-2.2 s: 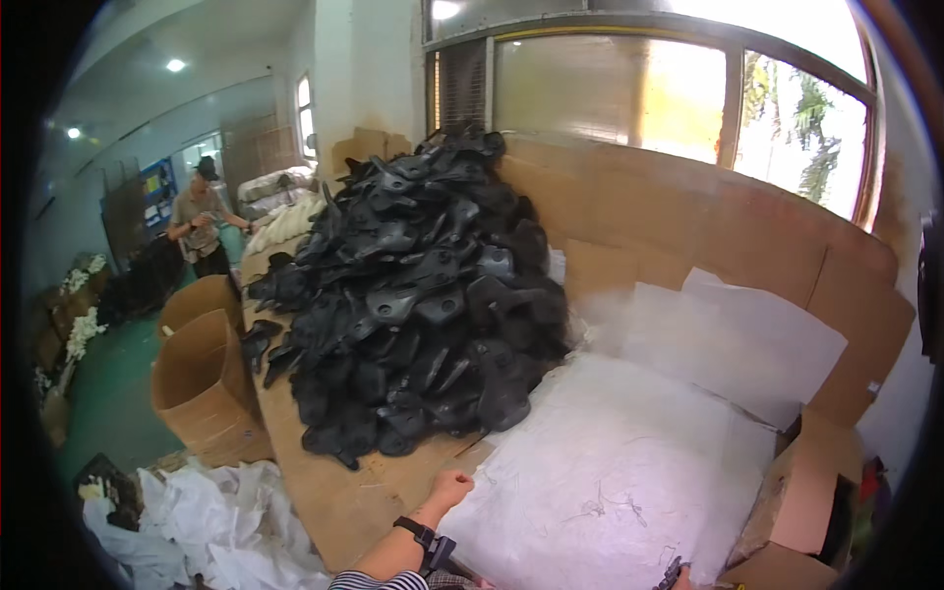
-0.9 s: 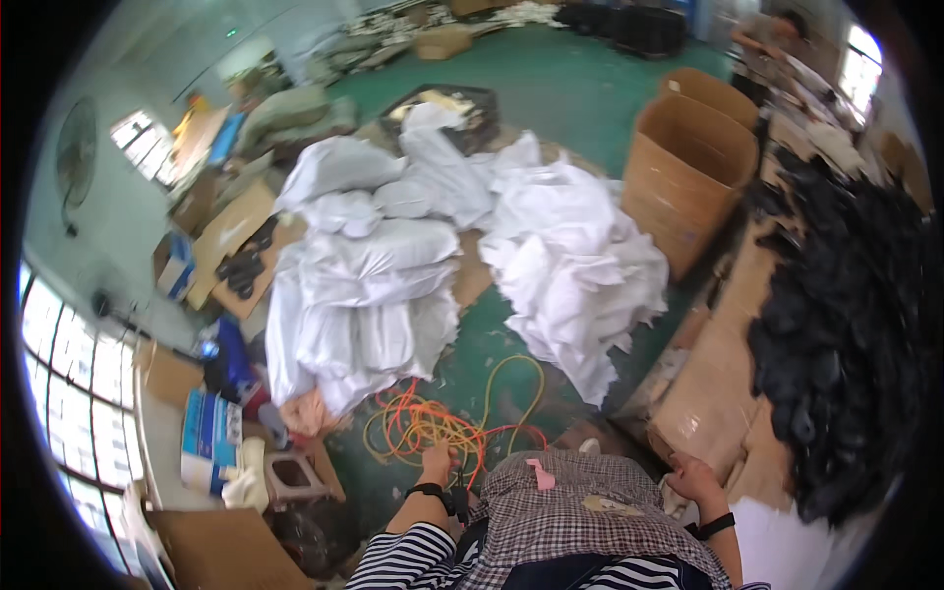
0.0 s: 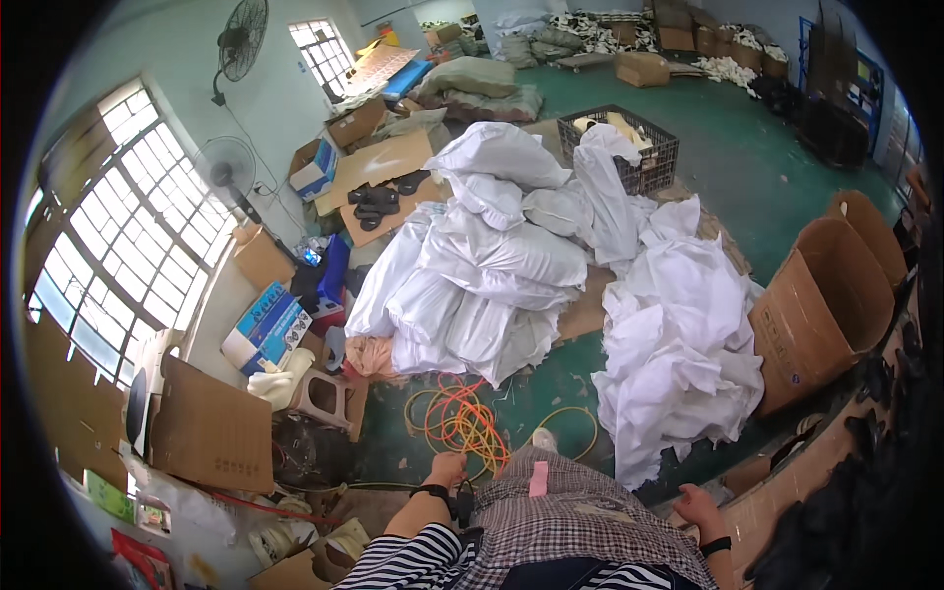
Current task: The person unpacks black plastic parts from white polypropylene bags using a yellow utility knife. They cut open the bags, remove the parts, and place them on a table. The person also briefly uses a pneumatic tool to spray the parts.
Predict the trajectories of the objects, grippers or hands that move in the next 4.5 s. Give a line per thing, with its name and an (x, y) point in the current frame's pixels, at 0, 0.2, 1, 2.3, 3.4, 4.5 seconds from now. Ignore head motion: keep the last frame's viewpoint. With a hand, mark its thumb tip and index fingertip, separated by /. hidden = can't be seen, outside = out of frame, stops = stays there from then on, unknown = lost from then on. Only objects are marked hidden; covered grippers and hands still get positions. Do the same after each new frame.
left hand: (463, 458)/(465, 457) (472, 453)/(472, 454) (411, 424)/(412, 424) (360, 348)/(366, 353) (341, 349)/(345, 350) (340, 350)/(345, 352)
right hand: (672, 506)/(682, 490) (672, 486)/(682, 471) (576, 337)/(579, 334) (349, 275)/(352, 272) (329, 265)/(333, 262) (318, 265)/(316, 250)

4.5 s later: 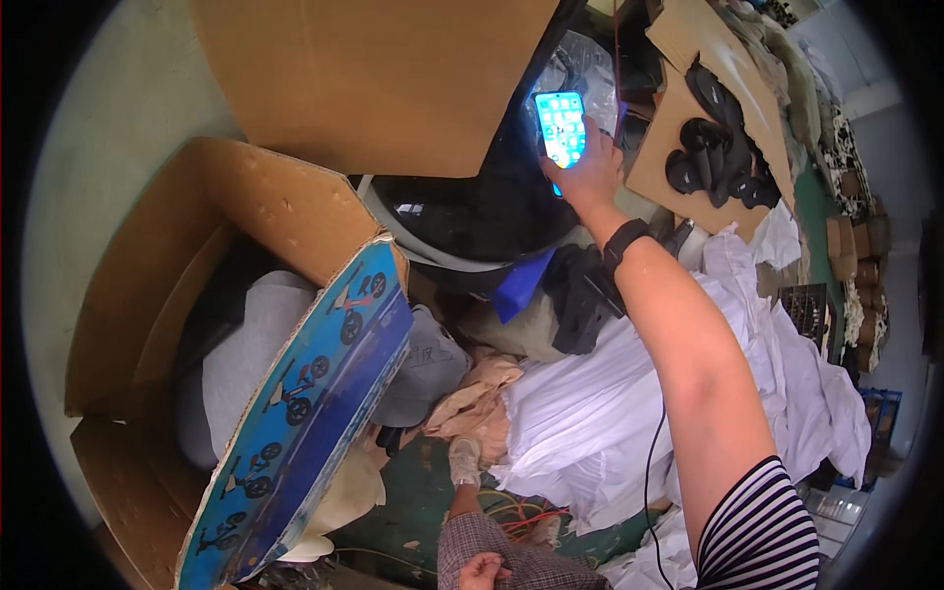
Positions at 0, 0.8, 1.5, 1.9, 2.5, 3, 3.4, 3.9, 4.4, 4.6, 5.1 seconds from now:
smartphone: (562, 139) (559, 133) (559, 175) (551, 160) (549, 150) (553, 157) (541, 157) hidden hidden hidden hidden
left hand: (497, 558)/(501, 556) (493, 558)/(498, 555) (492, 557)/(498, 556) (492, 558)/(498, 557) (490, 562)/(496, 560) (494, 559)/(499, 558) (494, 560)/(497, 561) (511, 547)/(508, 548) (693, 511)/(688, 499) (691, 515)/(689, 506) (712, 490)/(704, 484)
right hand: (550, 163)/(590, 119) (554, 162)/(588, 118) (557, 212)/(585, 159) (548, 196)/(580, 147) (539, 182)/(578, 135) (553, 199)/(599, 158) (585, 427)/(592, 402) (650, 555)/(653, 542) outside outside outside

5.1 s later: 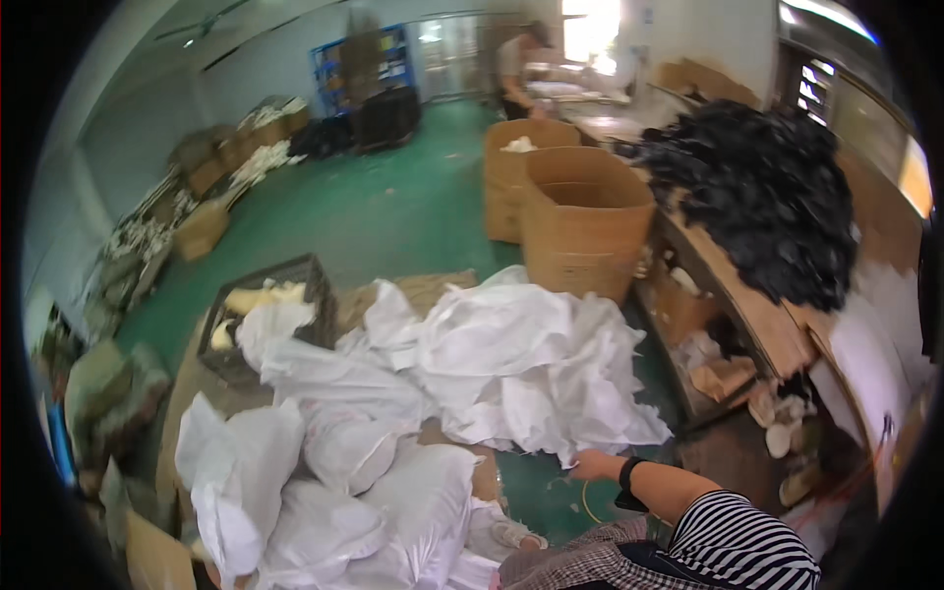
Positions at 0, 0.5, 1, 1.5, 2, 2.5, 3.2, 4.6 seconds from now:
white woven bag with handwriting: (240, 479) (240, 479) (240, 479) (240, 479) (231, 511) (293, 486) (399, 428) (791, 287)
left hand: outside outside (402, 510)/(405, 511) outside (242, 582)/(234, 584) (321, 541)/(333, 544) (476, 520)/(472, 527) (873, 201)/(872, 203)
right hand: (564, 475)/(563, 466) (517, 459)/(514, 450) (616, 449)/(617, 452) (465, 378)/(461, 377) (240, 497)/(217, 474) (344, 412)/(361, 415) (518, 404)/(528, 411) (856, 357)/(846, 352)

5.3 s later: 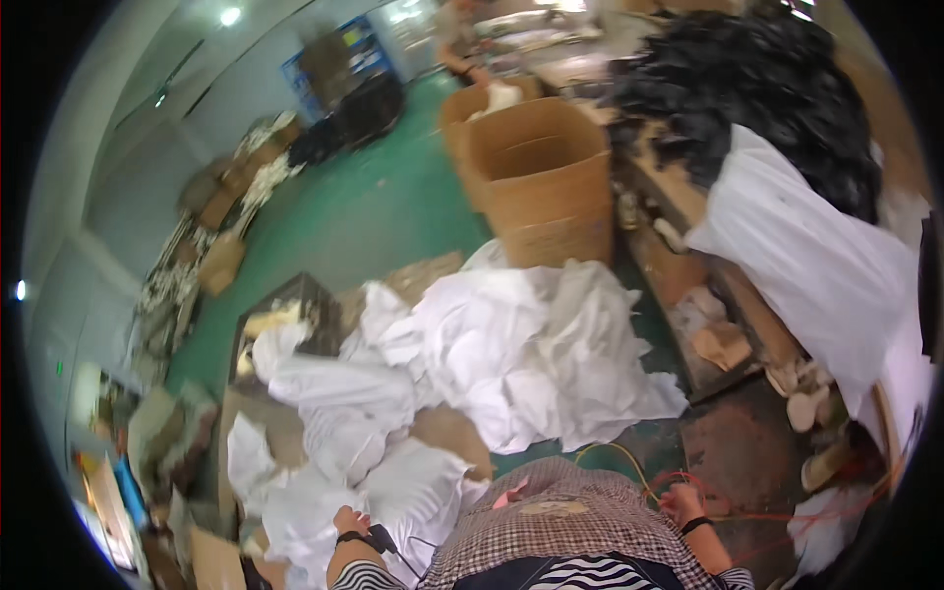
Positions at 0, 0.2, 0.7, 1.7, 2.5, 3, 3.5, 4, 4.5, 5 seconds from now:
white woven bag of black parts: (307, 516) (307, 516) (307, 516) (300, 499) (320, 469) (844, 140) (891, 199) (866, 217) (892, 242) (831, 247)
left hand: (354, 497)/(360, 497) (386, 554)/(387, 553) (324, 568)/(329, 574) (324, 576)/(336, 578) (335, 516)/(349, 499) (638, 151)/(672, 124) (596, 375)/(595, 378) (697, 307)/(693, 305) (837, 200)/(821, 222) (819, 256)/(813, 269)
right hand: (675, 485)/(672, 485) (673, 408)/(669, 414) (430, 444)/(434, 446) (357, 467)/(371, 472) (240, 515)/(277, 532) unknown

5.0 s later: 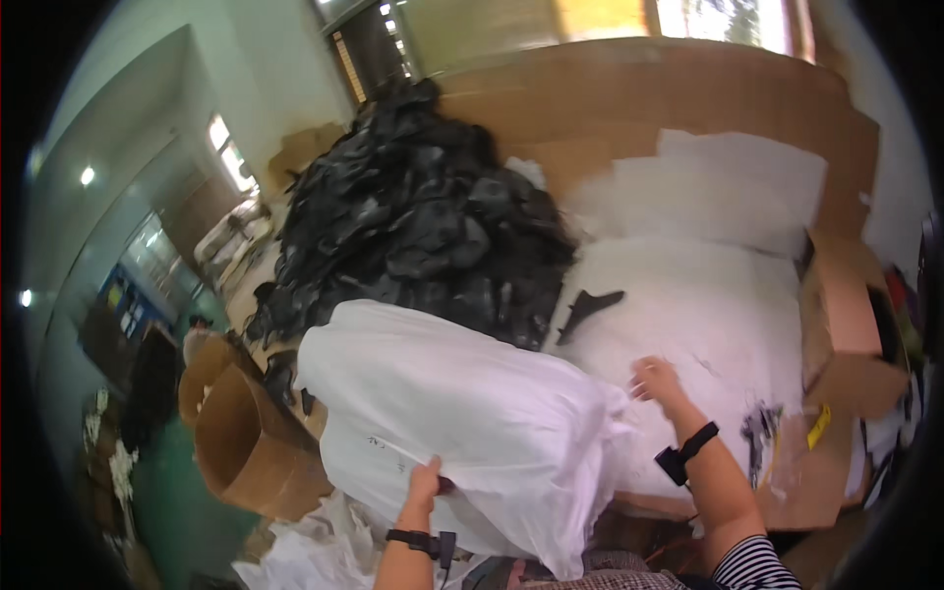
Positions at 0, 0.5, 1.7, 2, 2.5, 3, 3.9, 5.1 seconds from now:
white woven bag of black parts: (465, 413) (450, 403) (471, 421) (472, 412) (458, 412) (413, 396) (396, 411) (471, 450)
yellow utility knife: (819, 426) hidden (812, 419) (796, 436) (692, 368) (341, 388) (521, 472) (609, 515)
left hand: (438, 455)/(445, 465) (449, 458)/(461, 479) (436, 459)/(445, 455) (424, 470)/(438, 480) (360, 437)/(368, 442) (359, 404)/(365, 413) (331, 435)/(333, 440) (562, 556)/(554, 550)
right hand: (633, 368)/(634, 371) (611, 297)/(612, 304) (810, 424)/(813, 420) (801, 440)/(802, 428) (702, 362)/(686, 346) (377, 392)/(380, 373) (559, 474)/(572, 462) (623, 512)/(622, 497)

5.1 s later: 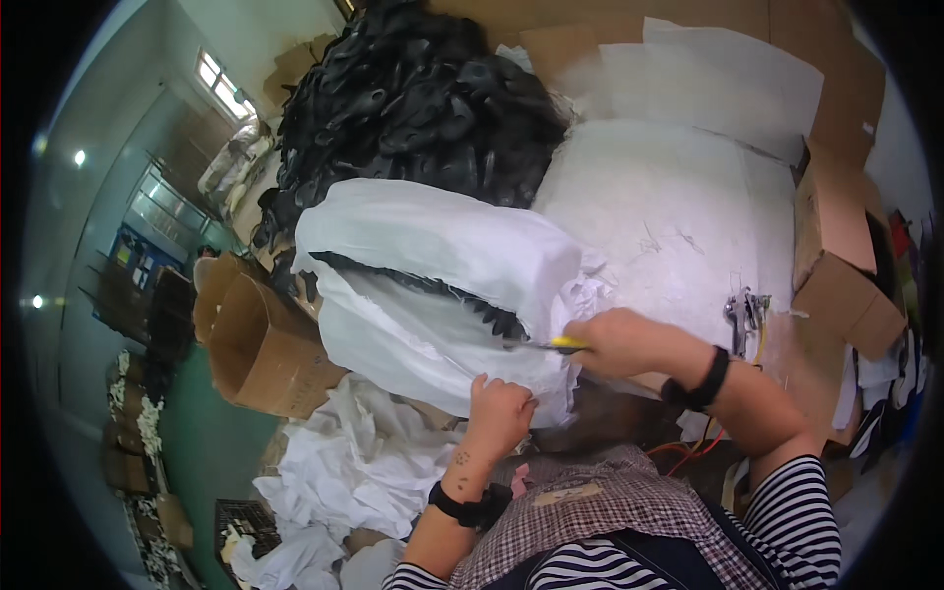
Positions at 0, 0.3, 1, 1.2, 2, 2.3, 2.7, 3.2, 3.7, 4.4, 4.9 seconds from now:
white woven bag of black parts: (443, 288) (456, 301) (472, 276) (475, 263) (538, 199) (540, 197) (493, 227) (488, 234) (503, 221) (518, 205) (509, 199)
yellow utility knife: (565, 345) (660, 380) (625, 347) (565, 313) (595, 260) (592, 239) (620, 244) (604, 256) (551, 240) (591, 230) (603, 217)
left hand: (531, 409)/(523, 402) (482, 452)/(472, 454) (536, 300)/(517, 306) (546, 274)/(530, 274) (537, 187)/(518, 188) (508, 156)/(498, 167) (496, 253)/(506, 226) (465, 289)/(492, 255) (471, 183)/(480, 179) (451, 112)/(453, 106) (411, 62)/(410, 57)
right hand: (587, 355)/(587, 341) (672, 388)/(672, 379) (630, 357)/(631, 340) (587, 320)/(586, 308) (602, 269)/(601, 255) (601, 253)/(599, 243) (627, 255)/(623, 240) (614, 263)/(608, 246) (570, 246)/(566, 235) (600, 238)/(596, 233) (611, 225)/(610, 220)

